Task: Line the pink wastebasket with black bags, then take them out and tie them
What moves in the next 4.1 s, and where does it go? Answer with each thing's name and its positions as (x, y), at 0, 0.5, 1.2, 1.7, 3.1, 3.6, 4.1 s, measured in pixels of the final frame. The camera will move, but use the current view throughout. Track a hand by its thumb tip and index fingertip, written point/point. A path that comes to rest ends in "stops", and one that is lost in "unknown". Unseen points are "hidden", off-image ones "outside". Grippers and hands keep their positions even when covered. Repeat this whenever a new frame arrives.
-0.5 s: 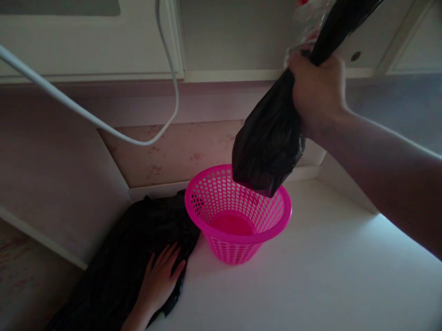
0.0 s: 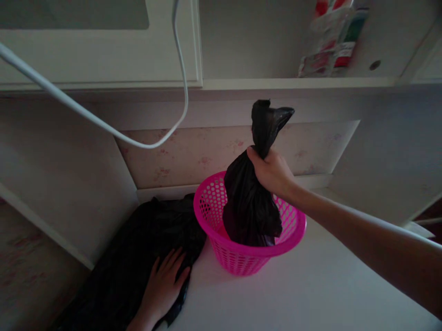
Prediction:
black bag filled with trash: (250, 202) (241, 218) (265, 246) (278, 258) (269, 254) (276, 258) (299, 248)
left hand: (185, 269)/(186, 255) (184, 267)/(186, 254) (253, 242)/(257, 223) (254, 248)/(259, 250) (200, 222)/(210, 234) (243, 235)/(251, 236) (158, 194)/(157, 190)
right hand: (247, 147)/(249, 160) (240, 193)/(241, 200) (244, 214)/(242, 220) (275, 253)/(260, 228) (295, 218)/(285, 218) (281, 218)/(274, 214) (376, 172)/(394, 155)

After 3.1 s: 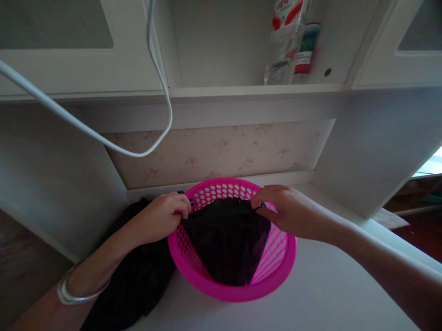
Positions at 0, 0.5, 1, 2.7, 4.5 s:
black bag filled with trash: (227, 239) (229, 242) (222, 227) (235, 258) (227, 248)
left hand: (175, 216)/(183, 226) (210, 225)/(218, 226) (130, 191)/(129, 187) (175, 291)/(173, 271) (151, 235)/(144, 241)
right hand: (259, 209)/(251, 210) (244, 209)/(238, 206) (316, 167)/(327, 152) unknown

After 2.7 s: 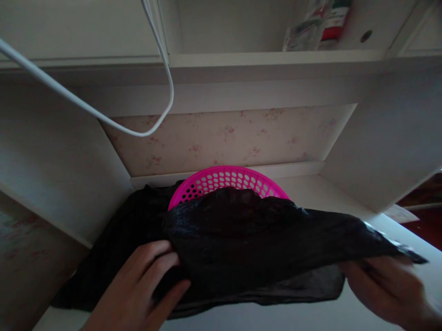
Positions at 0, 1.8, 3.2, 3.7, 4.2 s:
black bag filled with trash: (242, 248) (233, 238) hidden hidden (232, 236)
left hand: (179, 278)/(177, 259) (153, 223)/(147, 228) unknown

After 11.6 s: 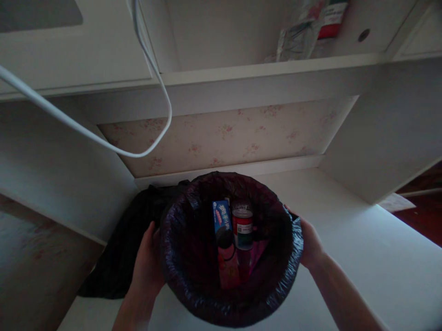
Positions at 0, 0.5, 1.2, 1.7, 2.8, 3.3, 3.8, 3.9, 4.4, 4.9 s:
black bag filled with trash: (231, 248) (232, 247) (230, 242) (230, 247) (231, 250) (232, 250) (228, 245) (225, 238) (228, 232) (225, 230)
left hand: (161, 220)/(173, 226) (176, 187)/(176, 180) (175, 179)/(170, 168) (162, 234)/(165, 227) (168, 284)/(176, 266) unknown
right hand: (283, 206)/(271, 213) (265, 182)/(259, 177) (271, 172)/(275, 165) (303, 219)/(286, 208) (296, 238)/(286, 237) (302, 248)/(296, 232) (345, 256)/(334, 234) (342, 241)/(342, 192) (303, 219)/(298, 210) (364, 181)/(367, 182)

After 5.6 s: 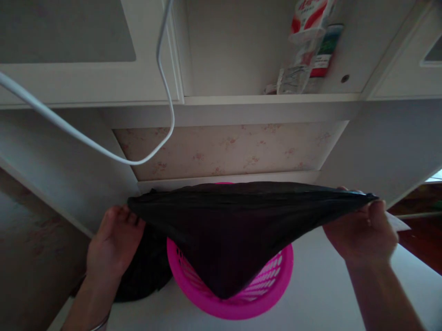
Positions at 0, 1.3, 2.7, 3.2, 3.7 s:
black bag filled with trash: (228, 232) (228, 244) hidden hidden (228, 281)
pink plastic wastebasket: (230, 255) (230, 255) (221, 237) (218, 198) (220, 195)
left hand: (116, 208)/(122, 209) (187, 227)/(189, 218) (189, 227)/(183, 219) (205, 194)/(200, 192) (205, 290)/(201, 245)
right hand: (369, 200)/(349, 191) (252, 230)/(242, 216) unknown

